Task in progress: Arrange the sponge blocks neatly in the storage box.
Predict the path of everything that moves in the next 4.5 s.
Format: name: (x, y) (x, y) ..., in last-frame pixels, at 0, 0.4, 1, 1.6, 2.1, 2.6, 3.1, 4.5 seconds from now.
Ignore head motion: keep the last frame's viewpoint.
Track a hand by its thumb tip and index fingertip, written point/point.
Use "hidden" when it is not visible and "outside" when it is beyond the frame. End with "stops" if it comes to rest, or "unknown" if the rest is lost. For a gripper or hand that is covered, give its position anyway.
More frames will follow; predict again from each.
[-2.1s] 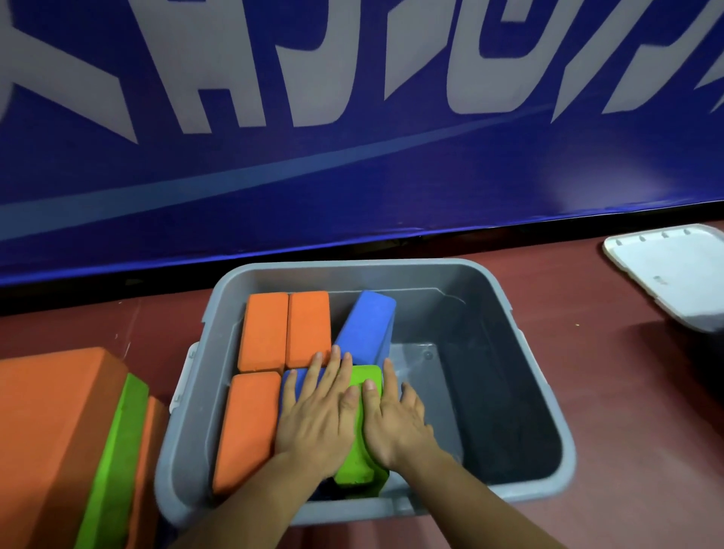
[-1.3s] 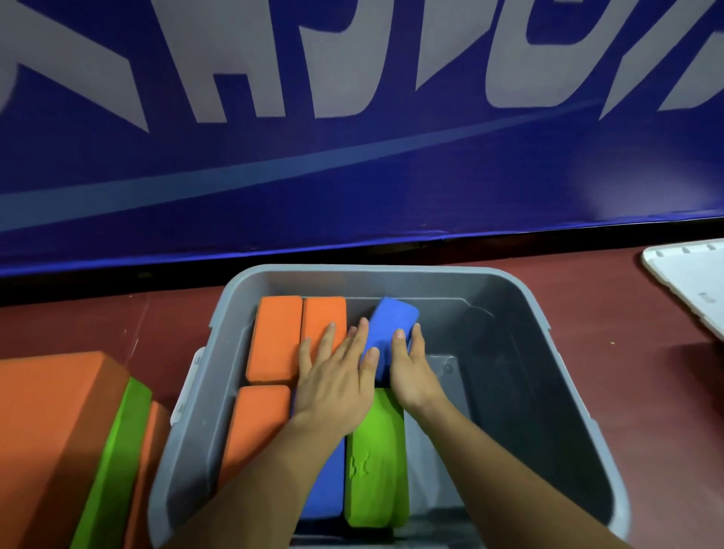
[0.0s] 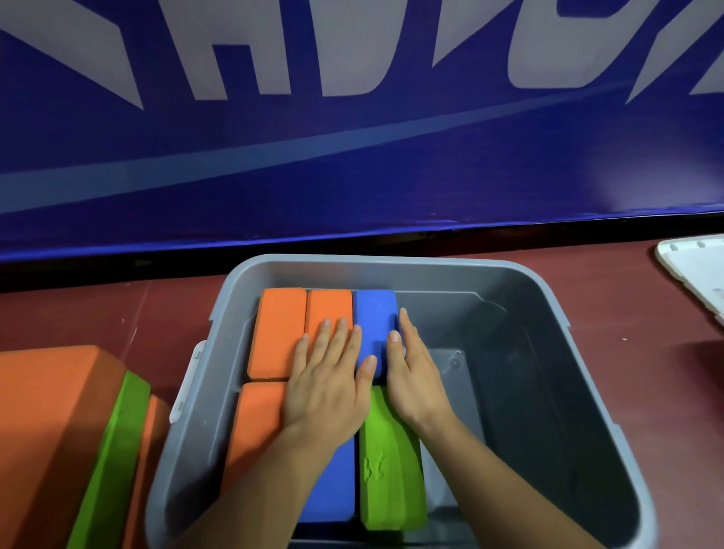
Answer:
orange sponge block: (40, 436) (40, 436) (40, 436) (40, 436) (85, 424) (80, 426) (117, 265) (593, 334)
green sponge block: (113, 458) (113, 458) (113, 458) (113, 458) (113, 458) outside (106, 421) (338, 319)
left hand: (368, 350)/(355, 337) (366, 367)/(356, 324) (314, 388)/(298, 327) (301, 407)/(283, 361) outside outside outside (635, 341)/(558, 234)
right hand: (396, 333)/(402, 310) (388, 339)/(394, 318) (365, 359)/(384, 331) (342, 364)/(361, 324) outside/(33, 409) outside/(75, 423) (58, 291)/(166, 247) (719, 281)/(619, 283)

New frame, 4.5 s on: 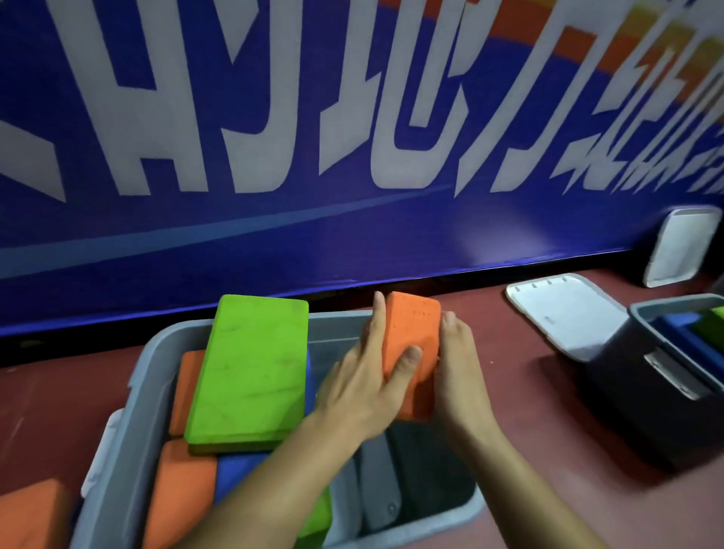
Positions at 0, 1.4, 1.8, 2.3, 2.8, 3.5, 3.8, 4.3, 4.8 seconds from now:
orange sponge block: (411, 351) (330, 369) stops
green sponge block: (251, 369) (251, 369) (250, 365) (259, 363) (405, 395) (391, 436) (395, 450) (358, 462) (354, 474)
left hand: (420, 350)/(384, 292) (366, 359)/(358, 356) (305, 379)/(285, 345) (292, 389)/(262, 345) (426, 417)/(415, 314) (403, 405)/(400, 349) (415, 424)/(403, 361) (364, 432)/(358, 391) (364, 425)/(351, 387)
right hand: (453, 313)/(428, 318) (338, 363)/(352, 348) (325, 368)/(328, 351) (312, 363)/(309, 344) (439, 309)/(417, 300) (409, 351)/(402, 340) (413, 364)/(404, 351) (363, 400)/(362, 394) (353, 424)/(365, 398)

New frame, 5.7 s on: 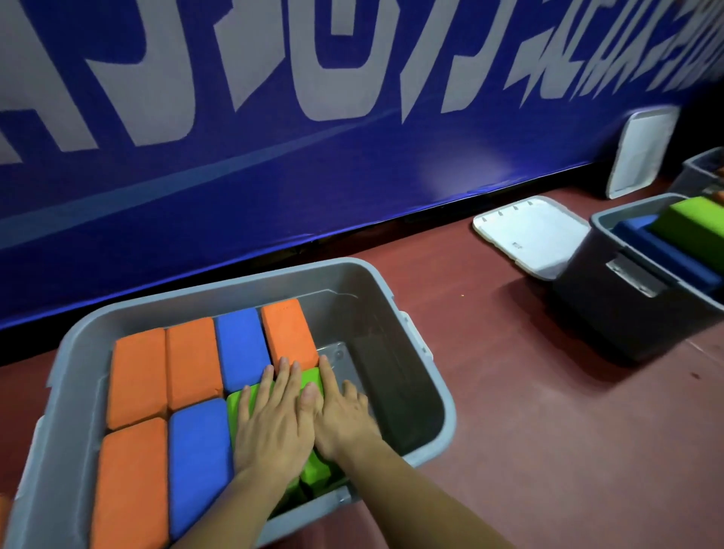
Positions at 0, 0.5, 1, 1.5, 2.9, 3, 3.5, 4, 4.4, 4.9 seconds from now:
orange sponge block: (3, 515) (3, 515) (3, 515) (3, 515) (3, 515) (3, 515) outside outside outside (136, 306)
right hand: (308, 386)/(324, 357) (294, 377)/(299, 349) (288, 381)/(293, 352) (280, 378)/(284, 346) outside outside outside outside outside (126, 242)/(168, 233)

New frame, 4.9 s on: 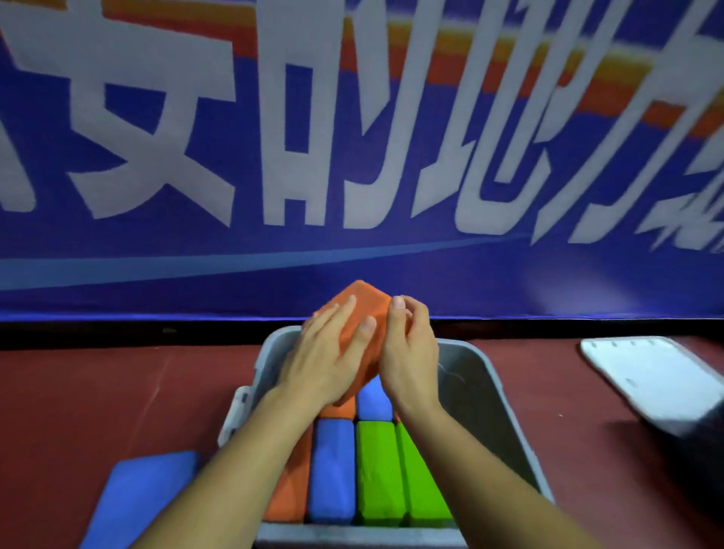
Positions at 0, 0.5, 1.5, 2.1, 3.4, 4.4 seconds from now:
orange sponge block: (355, 334) (470, 356) (445, 382) (436, 392) (431, 377) (431, 377)
blue sponge block: (138, 500) (138, 500) (138, 500) (138, 500) (148, 537) (141, 493)
left hand: (369, 315)/(350, 298) (474, 335)/(469, 309) (448, 370)/(440, 348) (440, 377)/(431, 356) (106, 486)/(95, 456) (111, 488)/(89, 476)
right hand: (399, 301)/(394, 297) (489, 320)/(485, 318) (460, 359)/(454, 357) (448, 371)/(445, 365) (139, 459)/(155, 429) (125, 470)/(147, 438)

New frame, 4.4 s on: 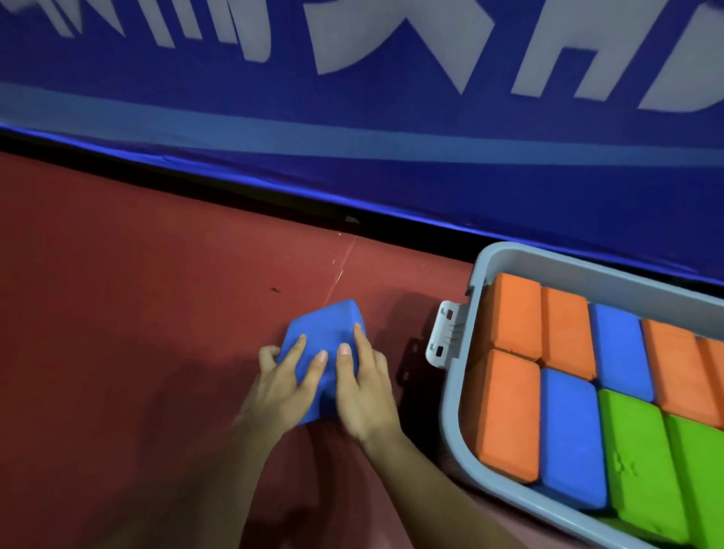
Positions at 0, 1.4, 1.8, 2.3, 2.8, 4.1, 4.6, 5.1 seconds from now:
blue sponge block: (324, 357) outside outside outside outside outside outside outside
left hand: (325, 355)/(303, 335) outside outside outside outside outside outside/(723, 444) outside
right hand: (343, 346)/(357, 320) outside outside outside outside outside outside outside

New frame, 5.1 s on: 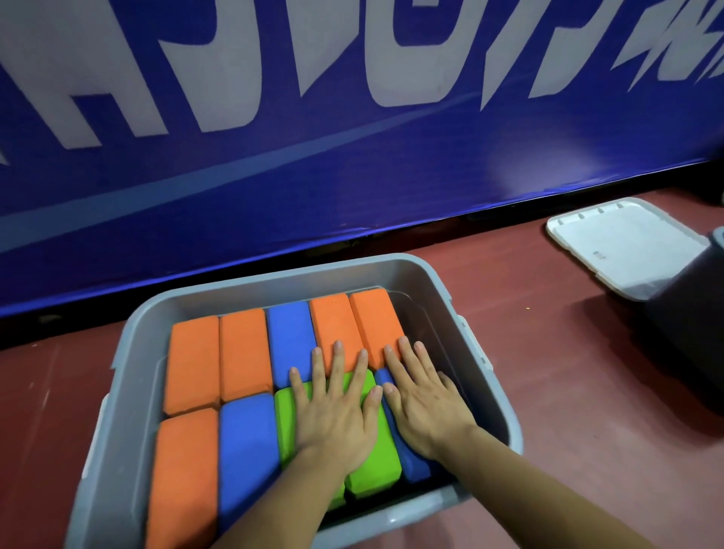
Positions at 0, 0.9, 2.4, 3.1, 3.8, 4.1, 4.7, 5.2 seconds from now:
blue sponge block: (405, 430) (363, 467) stops
left hand: (377, 387)/(366, 345) (302, 404)/(275, 380) (286, 435)/(246, 358) (263, 446)/(204, 379) (282, 424)/(243, 361) (292, 439)/(264, 386) (281, 443)/(257, 397) (272, 440)/(251, 378)
right hand: (385, 383)/(389, 345) (314, 396)/(323, 347) (304, 416)/(329, 345) (335, 414)/(352, 347) (325, 406)/(342, 342) (324, 395)/(340, 337) (319, 419)/(336, 366) (319, 421)/(339, 368)

